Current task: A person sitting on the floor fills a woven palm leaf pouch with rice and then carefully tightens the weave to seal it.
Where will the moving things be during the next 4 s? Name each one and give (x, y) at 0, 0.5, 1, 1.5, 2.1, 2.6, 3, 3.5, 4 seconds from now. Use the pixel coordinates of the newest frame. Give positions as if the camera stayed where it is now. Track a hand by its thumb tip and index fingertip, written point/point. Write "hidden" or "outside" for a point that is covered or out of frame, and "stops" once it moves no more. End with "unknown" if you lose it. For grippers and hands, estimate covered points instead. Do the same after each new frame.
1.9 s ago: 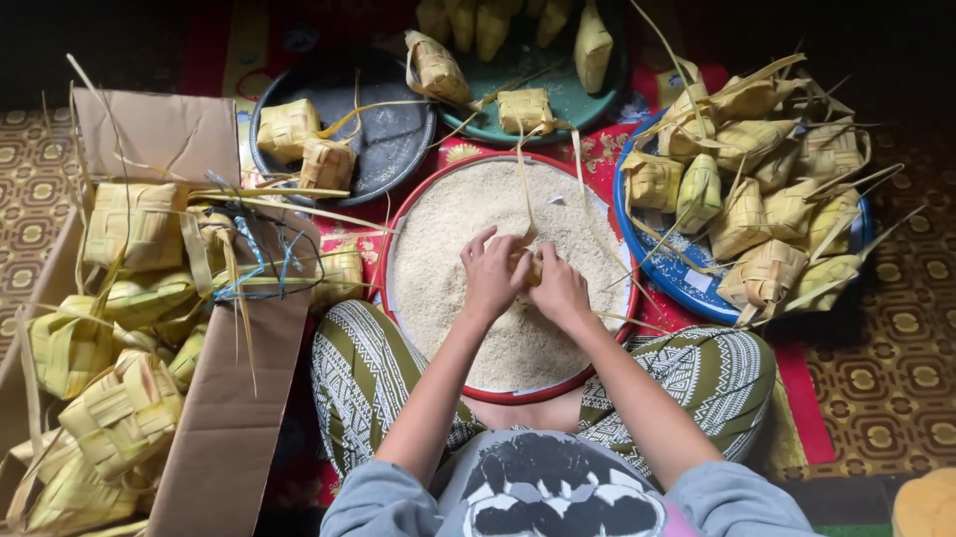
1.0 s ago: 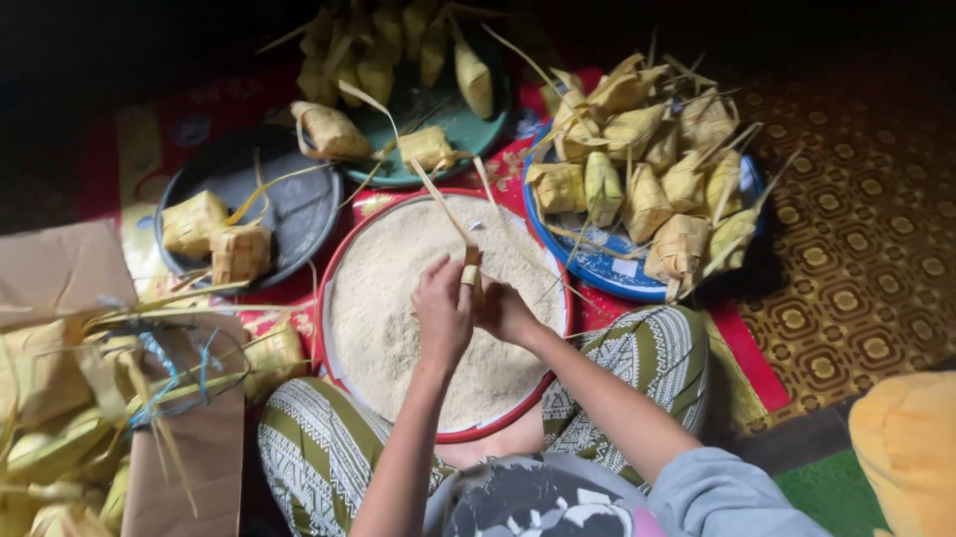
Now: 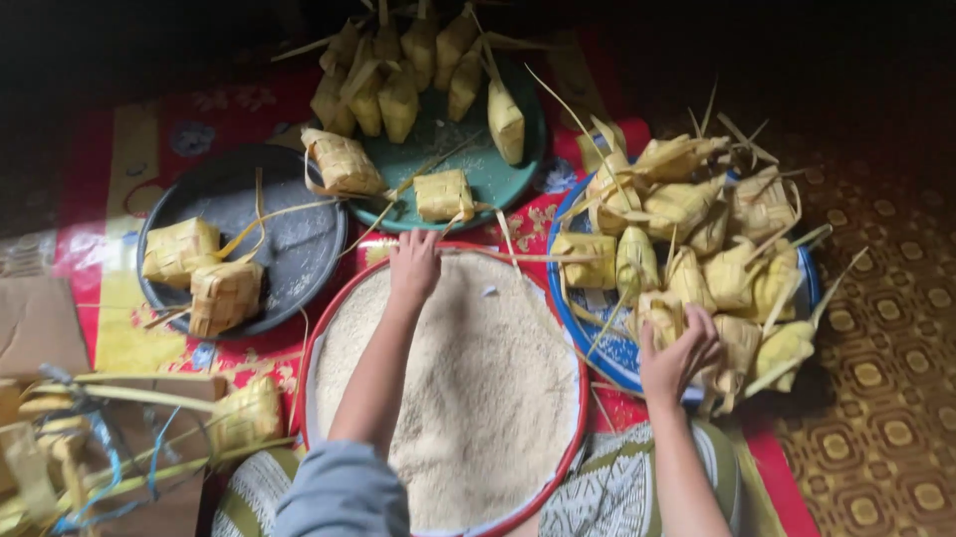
woven palm leaf pouch: (442, 195) (437, 189) (378, 205) (426, 456) (392, 483) (441, 466) (455, 449) (456, 456) (476, 467)
left hand: (438, 254)/(438, 236) (455, 220)/(457, 196) (404, 240)/(406, 211) (468, 451)/(444, 411) (439, 457)/(392, 408) (410, 442)/(408, 387) (453, 423)/(437, 392) (431, 410)/(427, 380) (486, 422)/(448, 393)
right hand: (647, 321)/(686, 305) (600, 318)/(611, 307) (596, 321)/(600, 308) (459, 455)/(472, 402) (462, 480)/(465, 479) (463, 458)/(474, 397) (470, 439)/(495, 395) (463, 453)/(494, 412) (488, 448)/(511, 409)

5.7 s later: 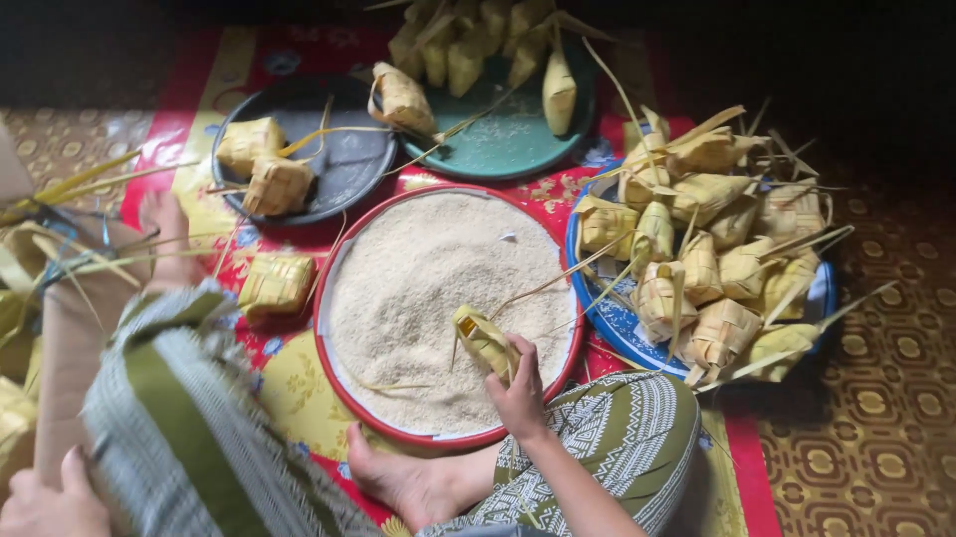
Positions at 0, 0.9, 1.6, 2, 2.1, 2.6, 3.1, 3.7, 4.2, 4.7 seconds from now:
woven palm leaf pouch: (487, 343) (510, 344) (505, 321) (454, 319) (439, 310) (440, 327) (430, 321) (425, 318) (429, 319) (422, 317)
woven palm leaf pouch: (276, 285) (270, 253) (296, 148) (344, 144) stops
cardboard box of woven pouches: (37, 358) (31, 330) stops
left hand: (81, 449)/(64, 500) (299, 291)/(258, 242) (325, 183)/(295, 123) (450, 311)/(432, 280) (447, 309)/(421, 274) (452, 330)/(434, 298) (447, 320)/(441, 290) (445, 330)/(432, 290) (449, 332)/(431, 296) (443, 329)/(421, 297)
right hand: (492, 375)/(508, 339) (508, 374)/(528, 344) (505, 350)/(527, 321) (451, 344)/(481, 318) (434, 347)/(464, 321) (435, 368)/(463, 334) (438, 332)/(437, 343) (436, 350)/(435, 359) (528, 318)/(527, 311) (442, 300)/(443, 279)

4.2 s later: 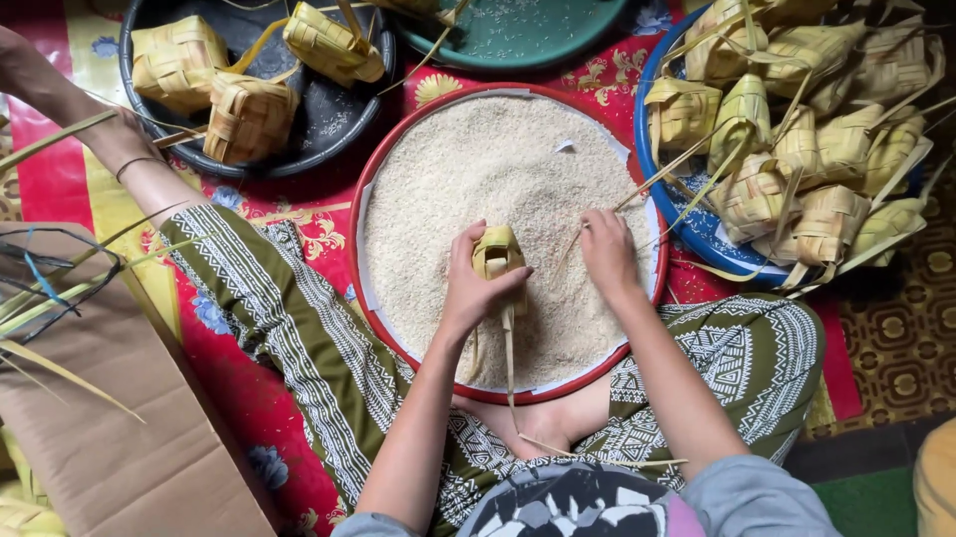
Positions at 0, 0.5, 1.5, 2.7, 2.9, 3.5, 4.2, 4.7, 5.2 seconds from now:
left hand: (531, 277)/(490, 235) (522, 275)/(476, 238) (519, 256)/(474, 229) (527, 260)/(516, 238) (537, 267)/(520, 245) (551, 284)/(522, 248) (512, 261)/(483, 241) (491, 258)/(488, 231) (474, 247)/(481, 226)
right hand: (584, 235)/(581, 227) (497, 236)/(493, 210) (531, 249)/(526, 245) (517, 307)/(519, 258) (517, 298)/(521, 256) (517, 295)/(532, 254) (528, 272)/(534, 215) (503, 294)/(515, 238) (497, 292)/(517, 242)

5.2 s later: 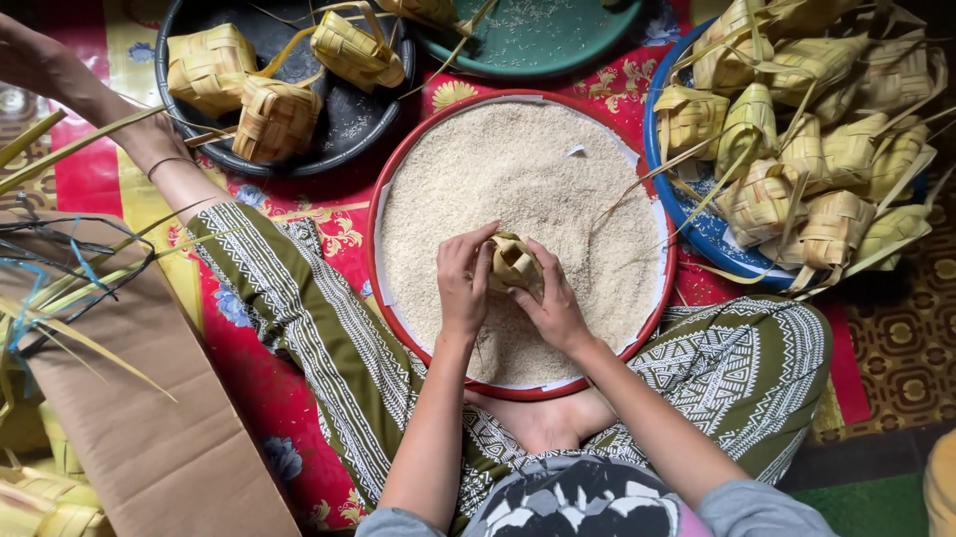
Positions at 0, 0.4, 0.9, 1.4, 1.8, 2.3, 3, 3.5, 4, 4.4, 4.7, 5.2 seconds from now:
left hand: (487, 243)/(494, 223) (500, 255)/(487, 221) (463, 240)/(466, 232) (454, 247)/(460, 230) (549, 278)/(505, 216) (553, 279)/(518, 228) (551, 286)/(509, 228) (549, 289)/(506, 219) (524, 263)/(492, 225) (542, 274)/(512, 247) (530, 263)/(494, 239) (527, 260)/(482, 225)
right hand: (508, 288)/(528, 239) (524, 282)/(546, 239) (521, 292)/(540, 249) (531, 273)/(549, 239) (518, 286)/(541, 247) (519, 298)/(545, 246) (507, 307)/(530, 253) (514, 304)/(530, 250) (484, 321)/(505, 255) (543, 279)/(529, 235) (549, 217)/(551, 227) (525, 231)/(531, 210)

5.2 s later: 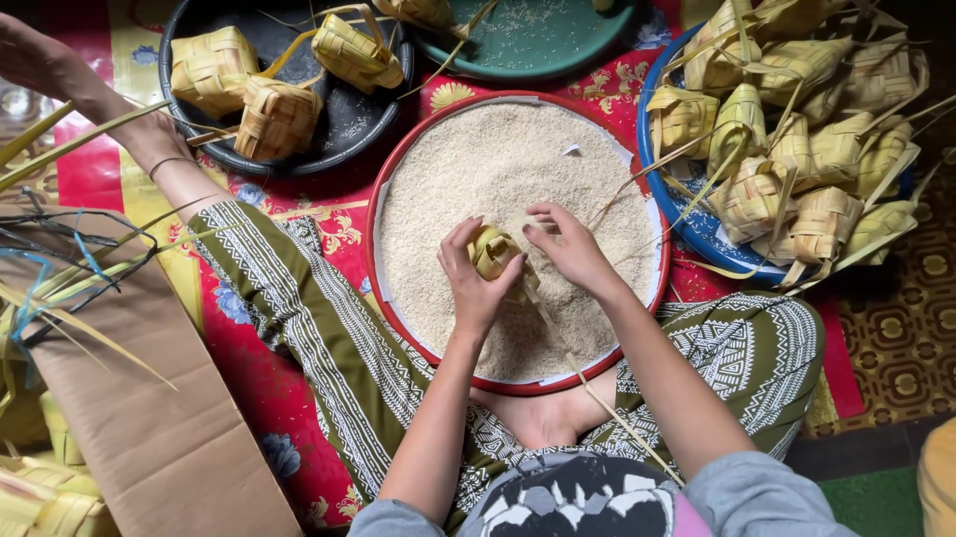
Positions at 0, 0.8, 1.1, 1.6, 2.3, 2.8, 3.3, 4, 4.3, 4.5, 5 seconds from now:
left hand: (524, 258)/(479, 223) (532, 291)/(501, 225) (519, 265)/(499, 227) (522, 261)/(494, 235) (524, 265)/(500, 234) (527, 264)/(503, 235) (530, 264)/(505, 236) (529, 267)/(506, 235) (530, 263)/(506, 236) (526, 269)/(504, 246) (539, 260)/(503, 242)
right hand: (522, 229)/(528, 209) (510, 256)/(489, 237) (514, 274)/(487, 243) (543, 272)/(529, 230) (526, 221)/(537, 218) (530, 195)/(527, 215) (528, 232)/(539, 232) (537, 288)/(559, 259) (546, 265)/(547, 251) (540, 264)/(528, 244) (545, 274)/(519, 254)

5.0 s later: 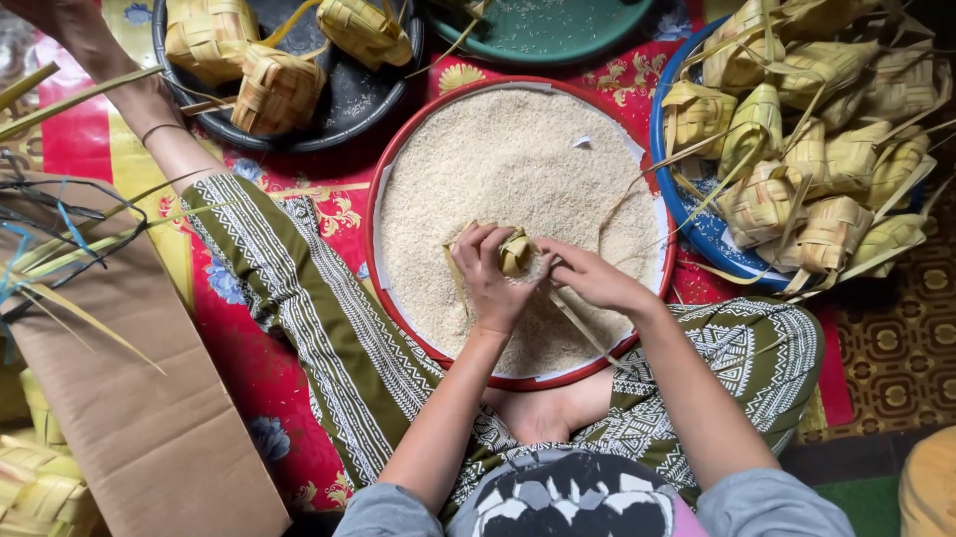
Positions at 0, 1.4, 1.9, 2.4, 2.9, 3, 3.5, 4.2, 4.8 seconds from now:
left hand: (546, 251)/(511, 231) (552, 269)/(510, 250) (548, 261)/(507, 246) (534, 258)/(503, 240) (542, 257)/(514, 241) stops
right hand: (552, 266)/(526, 244) (542, 233)/(558, 206) (552, 248)/(547, 219) (520, 253)/(515, 246) (540, 238)/(544, 229) (552, 260)/(571, 245) (547, 258)/(544, 239) (561, 222)/(560, 217) (542, 260)/(558, 228)

